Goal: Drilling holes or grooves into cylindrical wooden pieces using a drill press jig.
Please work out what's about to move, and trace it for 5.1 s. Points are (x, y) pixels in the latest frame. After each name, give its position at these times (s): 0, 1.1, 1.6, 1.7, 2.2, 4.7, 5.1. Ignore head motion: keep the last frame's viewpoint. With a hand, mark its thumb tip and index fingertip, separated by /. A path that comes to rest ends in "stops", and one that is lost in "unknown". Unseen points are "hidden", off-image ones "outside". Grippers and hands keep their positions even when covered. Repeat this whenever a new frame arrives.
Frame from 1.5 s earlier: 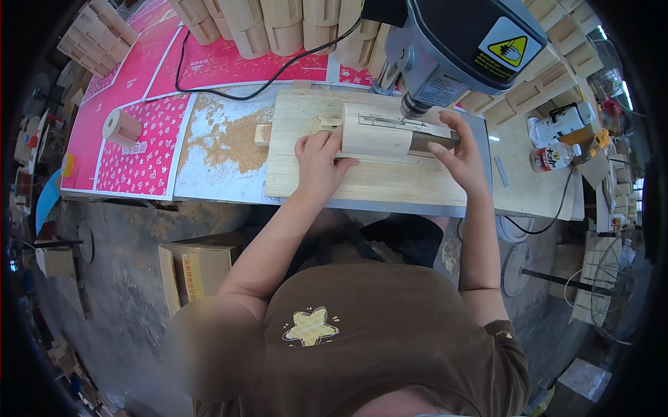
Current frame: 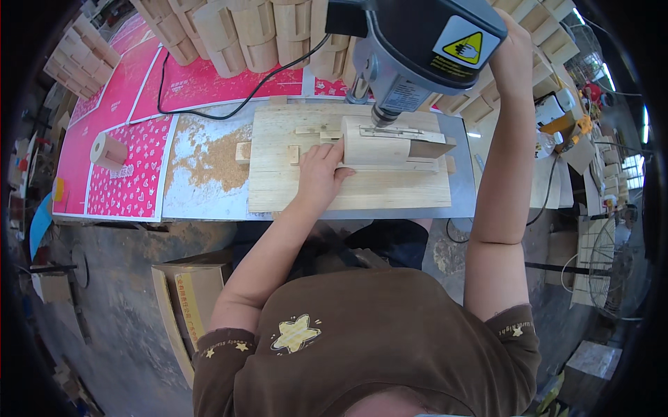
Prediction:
grooved wooden cylinder: (376, 144) (354, 148) (290, 167) (281, 172) (329, 159) (362, 148) (372, 142)
wooden drilling jig with metal guide: (423, 147) (406, 149) (390, 160) (385, 167) (384, 162) (410, 151) (417, 144)
drill press feed lever with red knob: hidden (435, 27) hidden hidden hidden hidden (443, 127)
left hand: (350, 173)/(346, 137) (344, 173)/(334, 150) (282, 189)/(271, 179) (272, 182)/(264, 181) (311, 141)/(307, 164) (338, 177)/(335, 148) (341, 172)/(339, 143)
right hand: (488, 13)/(479, 16) (455, 29)/(454, 32) (416, 160)/(420, 147) (413, 165)/(417, 150) (402, 162)/(407, 146) unknown

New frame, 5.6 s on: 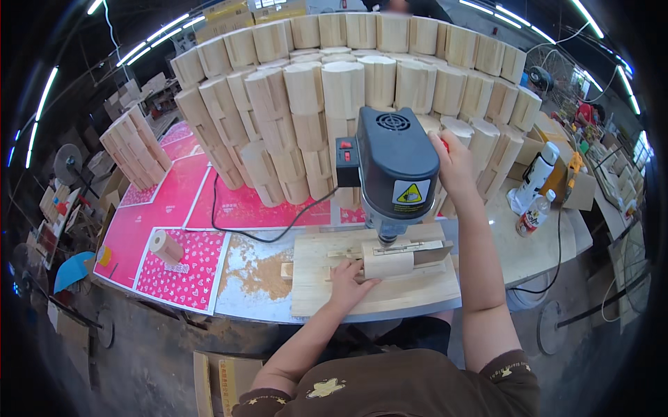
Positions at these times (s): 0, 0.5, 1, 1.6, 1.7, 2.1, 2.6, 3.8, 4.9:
grooved wooden cylinder: (387, 260) (358, 271) (334, 285) (369, 284) (371, 283) (376, 259) (370, 260) (389, 259) (386, 258)
wooden drilling jig with metal guide: (427, 254) (405, 266) (393, 279) (407, 279) (408, 279) (411, 255) (410, 257) (426, 254) (422, 254)
left hand: (376, 283)/(367, 263) (343, 291)/(335, 280) (314, 275)/(313, 288) (360, 291)/(349, 289) (363, 295)/(350, 288) (363, 287)/(351, 261) (355, 286)/(347, 263) (370, 285)/(363, 262) (370, 280)/(361, 264)
right hand: (436, 140)/(437, 145) (424, 263)/(427, 250) (410, 274)/(414, 257) (407, 281)/(410, 263) (409, 280)/(411, 262) (409, 258)/(410, 237) (452, 136)/(454, 128) unknown

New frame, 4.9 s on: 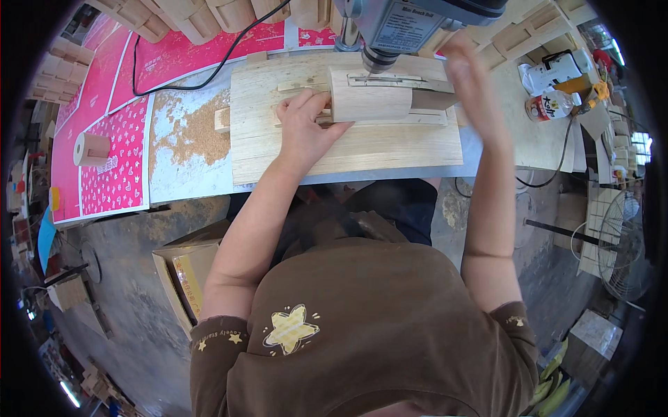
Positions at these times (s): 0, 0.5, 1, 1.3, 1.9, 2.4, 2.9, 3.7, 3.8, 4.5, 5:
grooved wooden cylinder: (372, 95) (243, 140) (149, 142) (73, 137) (67, 139) stops
grooved wooden cylinder: hidden hidden outside outside outside outside (250, 129) (361, 128) (364, 114) (352, 95) (350, 98)
wooden drilling jig with metal guide: (426, 99) (385, 147) (368, 157) (388, 142) (386, 143) (378, 143) (376, 135) (413, 133) (416, 119) (409, 99) (409, 102)
left hand: (347, 124)/(333, 101) (221, 159)/(213, 145) (121, 147)/(128, 146) (79, 132)/(66, 137) (89, 73)/(62, 88) (192, 8)/(160, 14) (229, 117)/(233, 98) (348, 173)/(318, 132) (352, 166)/(319, 121) (323, 134)/(313, 101) (321, 134)/(313, 101)
right hand: (447, 62)/(450, 42) (437, 146)/(438, 131) (426, 152)/(425, 138) (439, 148)/(441, 136) (435, 152)/(442, 142) (431, 156)/(434, 141) (425, 137)/(427, 118) (429, 135)/(432, 115) (429, 122)/(433, 103) unknown

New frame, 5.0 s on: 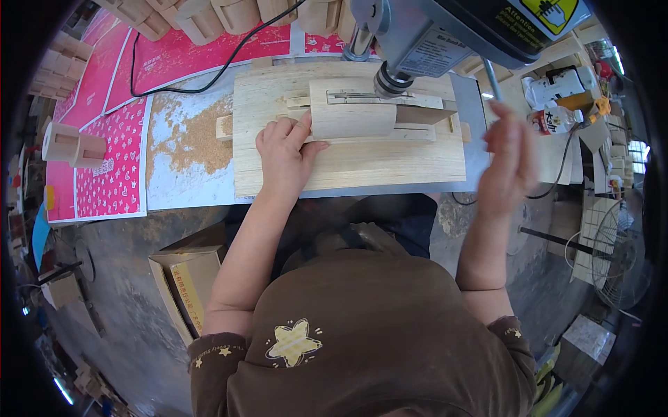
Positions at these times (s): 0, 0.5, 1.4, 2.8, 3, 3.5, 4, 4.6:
grooved wooden cylinder: (353, 109) (362, 109) (380, 109) (359, 149) (371, 144) (352, 108) stops
wooden drilling jig with metal guide: (412, 115) (420, 114) (435, 115) (409, 150) (423, 146) (407, 112) stops
drill press feed lever with red knob: (495, 89) (510, 88) (539, 87) hidden hidden hidden hidden (495, 90)
left hand: (322, 146)/(315, 112) (331, 143)/(323, 111) (346, 142)/(338, 110) (333, 137)/(320, 155) (344, 176)/(320, 141) (327, 147)/(315, 111) stops
right hand: (499, 114)/(487, 102) (558, 12)/(540, 6) (558, 58)/(536, 53) (410, 153)/(412, 132) (423, 149)/(429, 120) (415, 113)/(429, 78) (558, 33)/(556, 11) (507, 108)/(497, 92)

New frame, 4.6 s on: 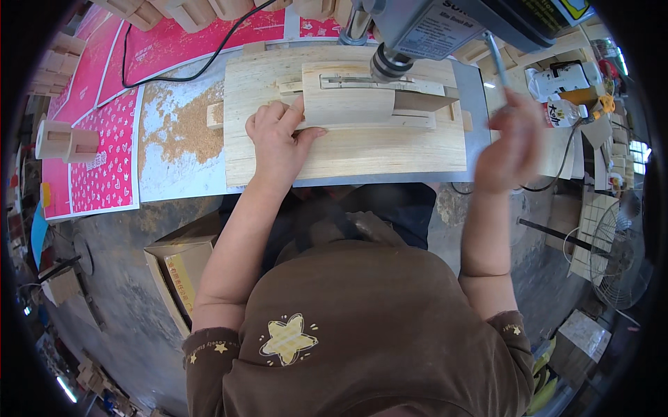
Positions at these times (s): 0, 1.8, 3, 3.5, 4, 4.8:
grooved wooden cylinder: (348, 95) (267, 123) (352, 90) (349, 91) (349, 92) (377, 93)
wooden drilling jig with metal guide: (411, 102) (396, 128) (407, 95) (411, 100) (412, 100) (437, 101)
drill press feed lever with red knob: (504, 79) hidden hidden hidden (476, 84) (498, 81)
left hand: (319, 134)/(308, 99) (251, 145)/(244, 137) (326, 133)/(308, 92) (321, 132)/(308, 98) (321, 133)/(306, 99) (344, 130)/(339, 95)
right hand: (517, 99)/(506, 81) (434, 127)/(442, 107) (413, 97)/(419, 69) unknown

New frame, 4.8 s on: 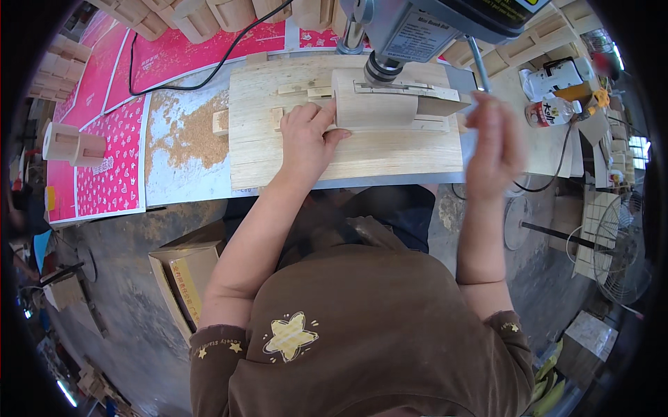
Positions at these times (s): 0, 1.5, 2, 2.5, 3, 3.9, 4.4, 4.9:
grooved wooden cylinder: (375, 100) (142, 141) (32, 139) (44, 132) (42, 132) (40, 133) (40, 133) hidden
wooden drilling jig with metal guide: (431, 105) (354, 157) (361, 152) (381, 144) (393, 135) (381, 146) (383, 142) (398, 134)
left hand: (344, 136)/(338, 102) (108, 152)/(118, 145) unknown
right hand: (481, 100)/(473, 93) (411, 148)/(413, 128) (414, 153)/(418, 133) (428, 153)/(428, 130) (430, 136)/(433, 113) (427, 155)/(432, 134) (430, 154)/(433, 132) (439, 142)/(443, 120)

